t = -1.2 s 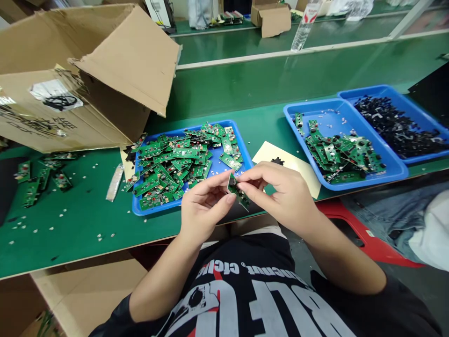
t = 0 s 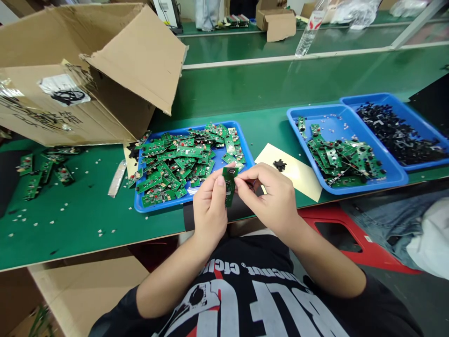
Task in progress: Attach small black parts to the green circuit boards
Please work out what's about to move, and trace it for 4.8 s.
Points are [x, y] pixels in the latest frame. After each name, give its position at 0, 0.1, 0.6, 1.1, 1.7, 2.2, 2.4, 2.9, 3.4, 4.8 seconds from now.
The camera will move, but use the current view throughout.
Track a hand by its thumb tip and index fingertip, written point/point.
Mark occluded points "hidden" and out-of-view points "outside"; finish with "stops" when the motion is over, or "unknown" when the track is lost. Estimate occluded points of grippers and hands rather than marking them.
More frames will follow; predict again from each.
green circuit board: [229, 184] [230, 185] [235, 197] [243, 189] [241, 191] [240, 194] [238, 190] [241, 192] [241, 195] hidden
left hand: [220, 179]/[232, 169] [222, 179]/[233, 170] [240, 191]/[250, 205] [241, 200]/[248, 182] [234, 194]/[240, 187] [244, 207]/[238, 187] [246, 204]/[237, 178] [239, 188]/[241, 170] [239, 187]/[242, 175] [275, 181]/[278, 170]
right hand: [241, 179]/[239, 189] [243, 177]/[239, 186] [250, 190]/[245, 197] [275, 163]/[259, 165] [249, 199]/[251, 196] [245, 201]/[250, 200] [243, 195]/[245, 197] [246, 184]/[243, 193] [247, 184]/[242, 195] [346, 142]/[355, 126]

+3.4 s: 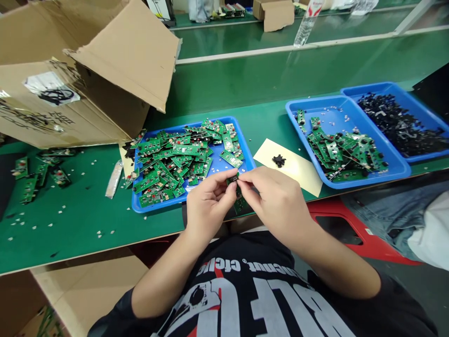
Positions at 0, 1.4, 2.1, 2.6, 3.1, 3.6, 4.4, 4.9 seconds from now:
black adhesive sheet: [230, 212] [230, 212] [230, 212] [230, 212] [230, 212] [217, 217] [225, 218] [230, 219]
left hand: [236, 185]/[239, 173] [273, 177]/[277, 166] [269, 165]/[274, 157] [270, 165]/[273, 159] [218, 207]/[221, 207] [186, 225]/[181, 213] [193, 224]/[195, 222] [189, 223]/[195, 225]
right hand: [244, 182]/[240, 194] [346, 135]/[355, 119] [276, 170]/[277, 156] [280, 154]/[283, 156] [266, 185]/[263, 184] [215, 234]/[204, 225] [194, 215]/[187, 215] [189, 218]/[188, 223]

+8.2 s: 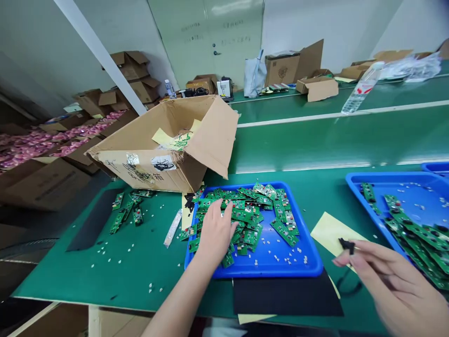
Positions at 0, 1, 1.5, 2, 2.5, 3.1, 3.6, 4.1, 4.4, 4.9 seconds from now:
green circuit board: hidden [277, 234] [286, 244] [285, 241] [284, 242] [285, 249] [287, 238] [274, 234] [275, 242] [283, 235]
thin black adhesive strip: hidden [286, 223] [287, 221] [286, 220] [288, 224] [305, 233] [321, 254] [292, 245] [292, 249] [293, 248]
left hand: [232, 221]/[232, 207] [281, 223]/[289, 217] [287, 227]/[294, 216] [285, 224]/[291, 217] [284, 226]/[290, 219] [300, 252]/[302, 258] [280, 237]/[289, 233] [270, 234]/[278, 235] [270, 238]/[276, 242] [272, 232]/[284, 233]

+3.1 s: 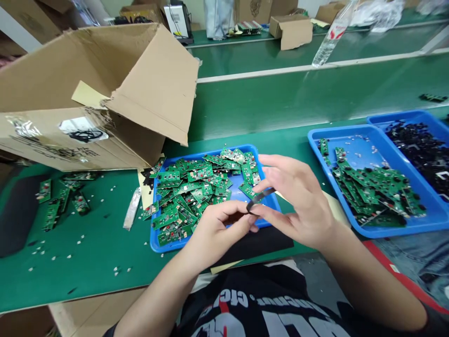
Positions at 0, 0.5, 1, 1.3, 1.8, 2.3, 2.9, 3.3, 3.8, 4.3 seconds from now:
green circuit board: [242, 215] [242, 206] [227, 205] [229, 213] [238, 203] [232, 212] [249, 227] [248, 211] [239, 191] [239, 195]
thin black adhesive strip: [260, 198] [274, 216] [245, 213] [246, 216] [248, 215] [254, 209] [273, 212] [253, 207] [249, 192] [248, 202]
left hand: [256, 216]/[258, 220] [237, 205]/[242, 202] [225, 205]/[229, 207] [224, 209]/[230, 213] [227, 202]/[240, 201] [222, 209]/[235, 211] [241, 224]/[252, 228] [254, 221]/[241, 199] [237, 201]/[231, 176] [238, 208]/[232, 188]
right hand: [261, 203]/[250, 184] [337, 194]/[326, 159] [255, 220]/[252, 223] [256, 218]/[258, 225] [257, 225]/[258, 240] [265, 207]/[265, 216] [255, 209]/[259, 219] [247, 209]/[255, 211] [256, 201]/[257, 209] [250, 205]/[255, 213]

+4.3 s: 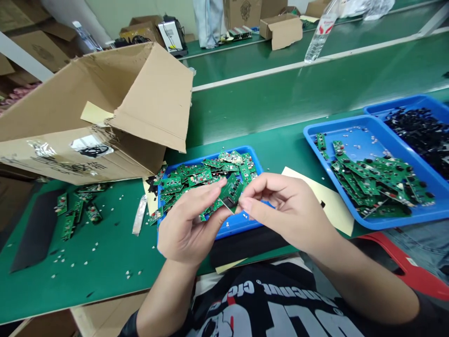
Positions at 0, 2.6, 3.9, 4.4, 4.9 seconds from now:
green circuit board: [229, 196] [239, 203] [241, 205] [250, 206] [258, 206]
thin black adhesive strip: [238, 201] [273, 220] [266, 210] [275, 208] [282, 207]
left hand: [231, 207]/[221, 190] [242, 212]/[244, 195] [237, 213]/[248, 189] [243, 202]/[253, 190] [246, 194]/[246, 182]
right hand: [240, 204]/[244, 212] [282, 200]/[263, 175] [246, 204]/[246, 213] [252, 199]/[253, 213] [267, 220]/[275, 202]

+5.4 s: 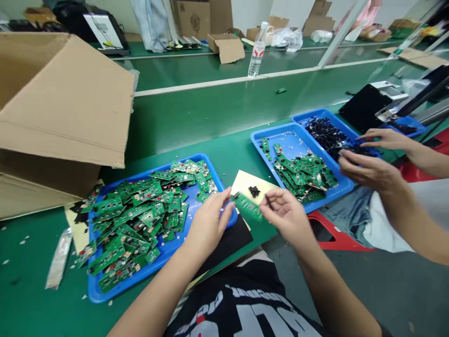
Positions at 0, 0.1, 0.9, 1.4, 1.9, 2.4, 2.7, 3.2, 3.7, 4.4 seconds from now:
green circuit board: [248, 207] [275, 184] hidden hidden hidden hidden hidden hidden hidden hidden
green circuit board: hidden hidden hidden [212, 230] [213, 239] [204, 237] [203, 239] [204, 236] [200, 234] [194, 237]
thin black adhesive strip: [269, 202] [292, 184] [246, 195] [217, 208] [218, 213] [211, 217] [203, 217] [201, 214] stops
left hand: [233, 207]/[236, 193] [236, 213]/[237, 197] [208, 204]/[202, 202] [214, 221]/[216, 208] [216, 227]/[216, 215] [205, 232]/[202, 212] [205, 229]/[207, 213] [201, 221]/[209, 209] [196, 216]/[208, 210] [200, 218]/[211, 225]
right hand: [261, 205]/[268, 197] [283, 186]/[293, 180] [247, 197]/[246, 197] [219, 210]/[215, 209] [220, 211]/[215, 184] [220, 217]/[219, 223] [209, 219]/[209, 225] [212, 215]/[213, 228] [209, 212]/[207, 219] [210, 214]/[203, 220]

